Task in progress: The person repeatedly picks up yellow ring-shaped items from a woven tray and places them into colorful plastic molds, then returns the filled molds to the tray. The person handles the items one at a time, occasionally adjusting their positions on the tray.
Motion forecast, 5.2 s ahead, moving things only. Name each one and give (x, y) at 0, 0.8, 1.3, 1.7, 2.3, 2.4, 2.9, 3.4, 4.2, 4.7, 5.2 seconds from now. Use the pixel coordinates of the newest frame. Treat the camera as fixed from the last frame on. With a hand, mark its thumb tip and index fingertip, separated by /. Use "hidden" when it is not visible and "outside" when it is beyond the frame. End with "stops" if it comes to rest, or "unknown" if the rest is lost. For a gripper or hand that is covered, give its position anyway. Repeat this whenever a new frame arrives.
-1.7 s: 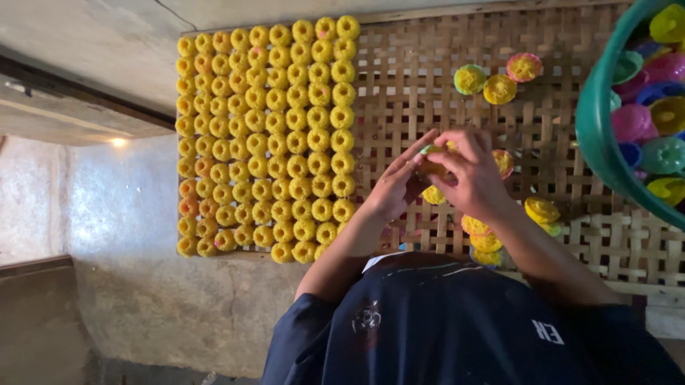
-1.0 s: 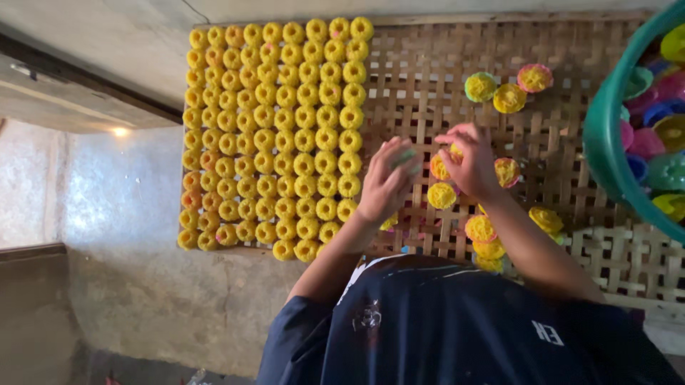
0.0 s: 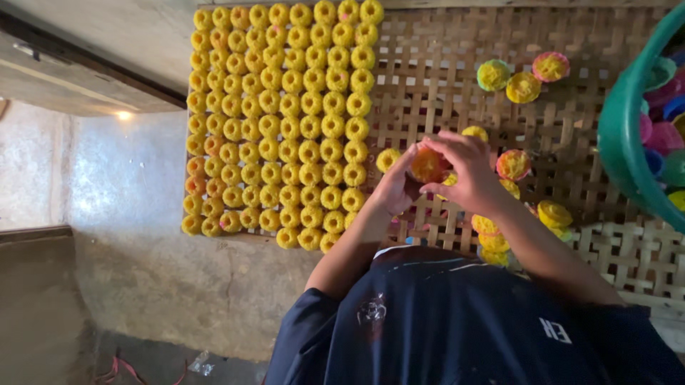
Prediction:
mint green plastic mold: (414, 152) (421, 168) (426, 164) (429, 162) (396, 137) (401, 138) (411, 140) (420, 141) (416, 140) (390, 128) (380, 107)
pink plastic mold: (427, 164) (435, 168) (439, 171) (440, 169) (409, 135) (411, 138) hidden hidden (425, 137) (399, 127) (391, 101)
pink plastic mold: (514, 165) (504, 167) (460, 162) (453, 164) (420, 134) (420, 138) hidden hidden (430, 135) (405, 125) (398, 97)
yellow plastic mold: (522, 89) (522, 89) (522, 89) (522, 89) (504, 97) (505, 97) (445, 143) (446, 146) (439, 134) (412, 125) (403, 96)
mint green plastic mold: (492, 76) (492, 76) (492, 76) (492, 76) (492, 76) (492, 76) (492, 76) (492, 76) (492, 76) (492, 76) (491, 59)
yellow ring-shaped cake: (427, 164) (420, 145) (416, 133) stops
yellow ring-shaped cake: (515, 164) (503, 167) (463, 162) (462, 170) (432, 160) stops
yellow ring-shaped cake: (522, 87) (522, 87) (522, 87) (522, 87) (504, 96) (505, 96) (447, 142) (449, 146) (445, 140) (415, 126) (412, 90)
yellow ring-shaped cake: (492, 74) (492, 74) (492, 74) (492, 74) (492, 74) (492, 74) (492, 74) (492, 74) (492, 74) (492, 74) (494, 59)
left hand: (408, 149)/(430, 147) (440, 162)/(432, 137) (438, 152)/(453, 147) (443, 161)/(448, 147) (424, 150)/(411, 118) (413, 136)/(413, 118) (429, 134)/(449, 127) (433, 138)/(436, 132) (429, 142)/(429, 129) (417, 140)/(396, 111) (418, 121)/(394, 92)
right hand: (427, 188)/(430, 145) (492, 154)/(513, 121) (456, 182)/(472, 140) (455, 176)/(458, 162) (495, 109)/(513, 78) (493, 108)/(511, 76) (445, 158)/(445, 123) (443, 158)/(447, 140) (442, 156)/(441, 140) (468, 116)/(471, 102) (472, 88)/(502, 50)

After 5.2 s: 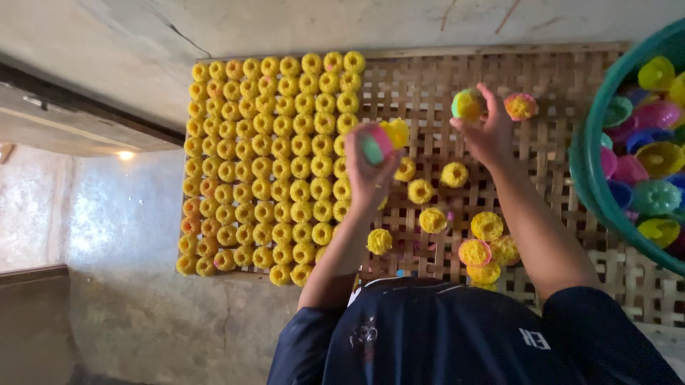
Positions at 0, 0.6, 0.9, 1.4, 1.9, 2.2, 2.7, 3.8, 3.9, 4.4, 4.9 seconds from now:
mint green plastic mold: (369, 148) (387, 166) (398, 176) (394, 201) (393, 192) (382, 181) (375, 169) (387, 173) (382, 167) (538, 130) hidden
pink plastic mold: (379, 142) (394, 167) (403, 177) (400, 200) (400, 190) (388, 179) (381, 167) (394, 171) (388, 166) (552, 138) hidden
pink plastic mold: (384, 139) (398, 167) (406, 178) (404, 200) (404, 188) (392, 178) (385, 166) (399, 170) (394, 165) (562, 145) hidden
yellow plastic mold: (390, 137) (407, 167) (410, 179) (410, 183) (409, 187) (397, 177) (389, 165) (404, 168) (399, 163) (566, 150) hidden
mint green plastic mold: (464, 106) (422, 171) (412, 186) (410, 201) (408, 189) (399, 179) (395, 165) (409, 177) (405, 173) (618, 169) hidden
pink plastic mold: (520, 107) (520, 107) (520, 107) (520, 107) (520, 107) (520, 107) (513, 111) (419, 170) (411, 169) (593, 164) hidden
yellow plastic mold: (487, 226) (487, 226) (487, 226) (487, 226) (487, 226) (487, 226) (487, 226) (487, 226) (487, 226) (487, 226) (490, 209)
yellow ring-shaped cake: (468, 105) (433, 165) (421, 183) (418, 200) (422, 192) (422, 166) (420, 145) stops
yellow ring-shaped cake: (520, 106) (520, 106) (520, 106) (520, 106) (520, 106) (520, 106) (512, 110) (432, 165) (435, 154) (448, 151) (467, 148)
yellow ring-shaped cake: (487, 225) (487, 225) (487, 225) (487, 225) (487, 225) (487, 225) (487, 225) (487, 225) (487, 225) (487, 225) (490, 209)
left hand: (405, 159)/(381, 134) (394, 167)/(407, 146) (406, 179)/(418, 159) (412, 199)/(410, 188) (415, 194)/(410, 181) (400, 176)/(395, 168) (397, 166)/(379, 154) (414, 170)/(397, 157) (417, 168)/(389, 153) (503, 195)/(478, 121) (484, 228)/(503, 189)
right hand: (455, 125)/(479, 91) (428, 186)/(439, 136) (422, 206)/(427, 162) (440, 195)/(443, 191) (421, 208)/(420, 193) (446, 161)/(435, 154) (490, 117)/(523, 80) (453, 160)/(447, 153) (453, 156)/(447, 145) (586, 160)/(601, 126) (503, 205)/(500, 199)

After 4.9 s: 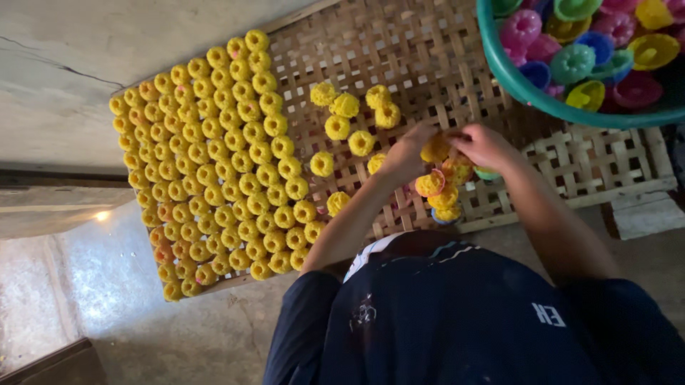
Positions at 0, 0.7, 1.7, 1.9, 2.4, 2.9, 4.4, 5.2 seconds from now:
yellow plastic mold: (436, 149) (419, 107) hidden hidden hidden hidden hidden hidden
pink plastic mold: (429, 185) (426, 182) (429, 140) (434, 123) hidden hidden hidden hidden
yellow plastic mold: (479, 162) (479, 162) (479, 162) (479, 160) (477, 155) (431, 154) (432, 106) (438, 60)
mint green plastic mold: (487, 172) (487, 172) (487, 172) (487, 172) (487, 172) (425, 175) (379, 169) (373, 147)
yellow plastic mold: (442, 198) (442, 198) (437, 201) (440, 200) (419, 181) hidden (399, 175) (399, 175)
yellow ring-shaped cake: (436, 149) (382, 117) (374, 143) stops
yellow ring-shaped cake: (429, 184) (425, 182) (413, 153) (407, 148) stops
yellow ring-shaped cake: hidden hidden hidden hidden (476, 154) (430, 152) (427, 107) (391, 117)
yellow ring-shaped cake: hidden hidden hidden hidden hidden hidden (384, 167) (378, 144)
yellow ring-shaped cake: (442, 197) hidden (436, 200) (440, 199) (419, 180) hidden (398, 174) (398, 174)
left hand: (435, 169)/(439, 126) (425, 201)/(429, 167) (444, 212)/(438, 178) (446, 216)/(431, 178) (432, 197)/(420, 166) (411, 164)/(414, 147) (372, 158)/(381, 140) (367, 145)/(372, 125)
right hand: (447, 140)/(445, 136) (414, 133)/(433, 114) (425, 147)/(436, 128) (438, 136)/(452, 121) (490, 150)/(498, 150) (457, 161)/(448, 154) (432, 121)/(442, 94) (451, 86)/(484, 47)

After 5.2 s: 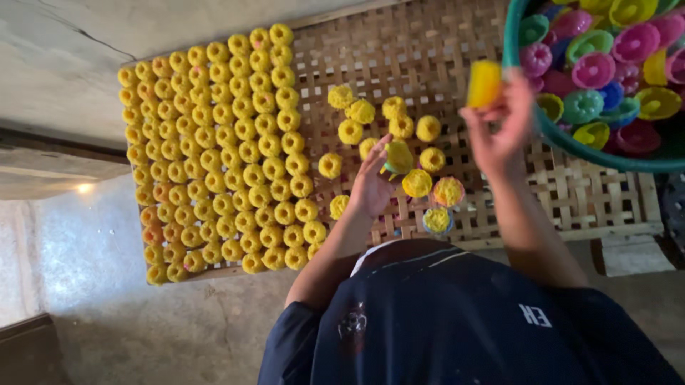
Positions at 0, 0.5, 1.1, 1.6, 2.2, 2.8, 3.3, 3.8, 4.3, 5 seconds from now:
yellow plastic mold: (484, 84) (592, 68) stops
mint green plastic mold: (396, 158) (435, 158) (461, 154) (623, 44) hidden hidden hidden hidden hidden hidden
yellow plastic mold: (416, 184) (416, 184) (420, 194) (426, 163) (462, 129) (467, 117) (474, 93) hidden hidden hidden
pink plastic mold: (448, 192) (448, 192) (448, 192) (448, 192) (452, 203) (443, 201) (404, 165) (448, 172) (473, 183) hidden
blue plastic mold: (437, 221) (437, 221) (437, 221) (437, 221) (437, 221) (437, 221) (437, 221) (437, 221) (442, 231) (454, 174)
yellow ring-shaped cake: (399, 156) (435, 157) (451, 155) stops
yellow ring-shaped cake: (416, 183) (416, 183) (420, 193) (426, 163) (458, 130) (463, 117) (443, 120) stops
yellow ring-shaped cake: (448, 191) (448, 191) (448, 191) (448, 191) (452, 202) (443, 201) (400, 165) (446, 173) (462, 183) (440, 185)
yellow ring-shaped cake: (437, 219) (437, 219) (437, 219) (437, 219) (437, 219) (437, 219) (437, 219) (437, 219) (442, 231) (441, 183)
left hand: (384, 156)/(391, 138) (417, 142)/(443, 129) (423, 211)/(420, 172) (440, 184)/(426, 141) (450, 225)/(454, 181) (447, 216)/(452, 181) (413, 182)/(401, 151) (452, 201)/(439, 142) (436, 247)/(448, 223) (438, 195)/(451, 156)
right hand: (477, 112)/(515, 81) (450, 168)/(438, 156) (454, 163)/(473, 151) (558, 109)/(611, 92) (451, 137)/(471, 122) (450, 133)/(469, 120) (467, 124)/(488, 119) (462, 184)/(458, 170) (467, 198)/(482, 186) (459, 186)/(452, 174)

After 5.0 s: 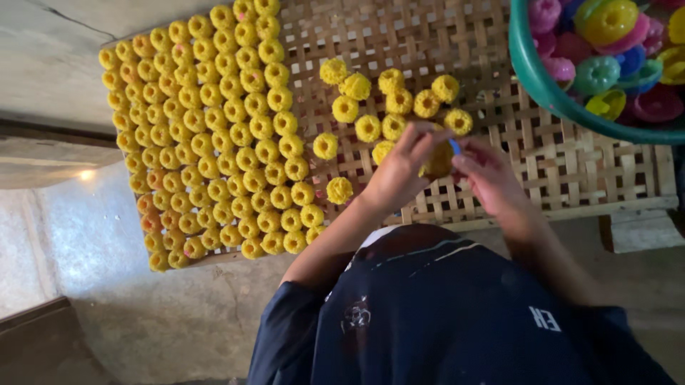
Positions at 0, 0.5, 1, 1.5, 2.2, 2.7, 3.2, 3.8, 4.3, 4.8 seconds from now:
blue plastic mold: (452, 149) (475, 164) hidden hidden hidden hidden hidden hidden hidden hidden
yellow ring-shaped cake: (325, 145) (325, 145) (325, 145) (336, 124) outside outside stops
yellow ring-shaped cake: (345, 109) (345, 109) (345, 109) (345, 109) (345, 109) (345, 109) (358, 105) (310, 8) (311, 17) (311, 17)
yellow ring-shaped cake: (367, 128) (367, 128) (367, 128) (367, 128) (367, 128) (367, 128) (367, 128) (367, 128) (367, 128) (345, 71)
yellow ring-shaped cake: (333, 72) (333, 72) (333, 72) (337, 26) outside outside stops
yellow ring-shaped cake: (355, 87) (355, 87) (355, 87) (355, 87) (355, 87) (355, 87) (377, 54) (336, 7) stops
yellow ring-shaped cake: (391, 82) (391, 82) (391, 82) (391, 82) (391, 82) (391, 82) (391, 82) (391, 82) (391, 82) (378, 44)
yellow ring-shaped cake: (440, 160) (422, 163) stops
yellow ring-shaped cake: (439, 158) (451, 167) stops
left hand: (435, 171)/(449, 129) (389, 180)/(381, 140) (311, 154)/(299, 132) (338, 125)/(328, 108) outside (347, 73)/(337, 60) (374, 119)/(360, 97) (312, 16)/(303, 8) (364, 74)/(358, 65) (361, 87)/(348, 70)
right hand: (458, 161)/(450, 148) (461, 180)/(475, 170) (526, 66)/(548, 60) (362, 59)/(350, 42) outside (351, 8)/outside (395, 62)/(380, 49) (342, 10)/outside (380, 34)/(378, 33) (393, 62)/(398, 48)

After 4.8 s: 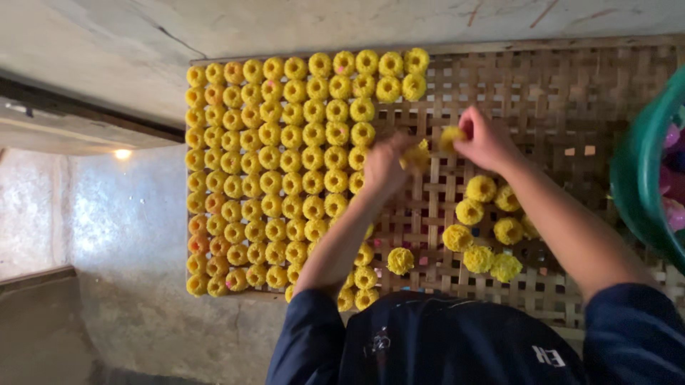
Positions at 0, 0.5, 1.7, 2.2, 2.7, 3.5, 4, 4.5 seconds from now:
yellow ring-shaped cake: (415, 156) (391, 115) (382, 122) stops
yellow ring-shaped cake: (453, 138) (413, 116) (408, 120) stops
yellow ring-shaped cake: (481, 189) hidden (409, 143) stops
yellow ring-shaped cake: (457, 237) (457, 237) (457, 237) (457, 237) (452, 190) (411, 153) stops
yellow ring-shaped cake: (400, 260) (400, 260) (400, 260) (400, 260) (397, 241) (387, 152) (382, 147) (377, 142)
yellow ring-shaped cake: (470, 212) (470, 212) (386, 142) stops
left hand: (419, 163)/(409, 142) (382, 113)/(381, 104) (380, 138)/(373, 124) (397, 162)/(393, 148) (402, 246)/(394, 221) (385, 152)/(377, 144) (405, 155)/(408, 142) (490, 184)/(483, 164)
right hand: (454, 144)/(463, 133) (415, 111)/(421, 102) (413, 133)/(423, 124) (440, 169)/(448, 163) (456, 192)/(451, 180) (412, 146)/(424, 136) (445, 149)/(437, 137) (522, 176)/(533, 164)

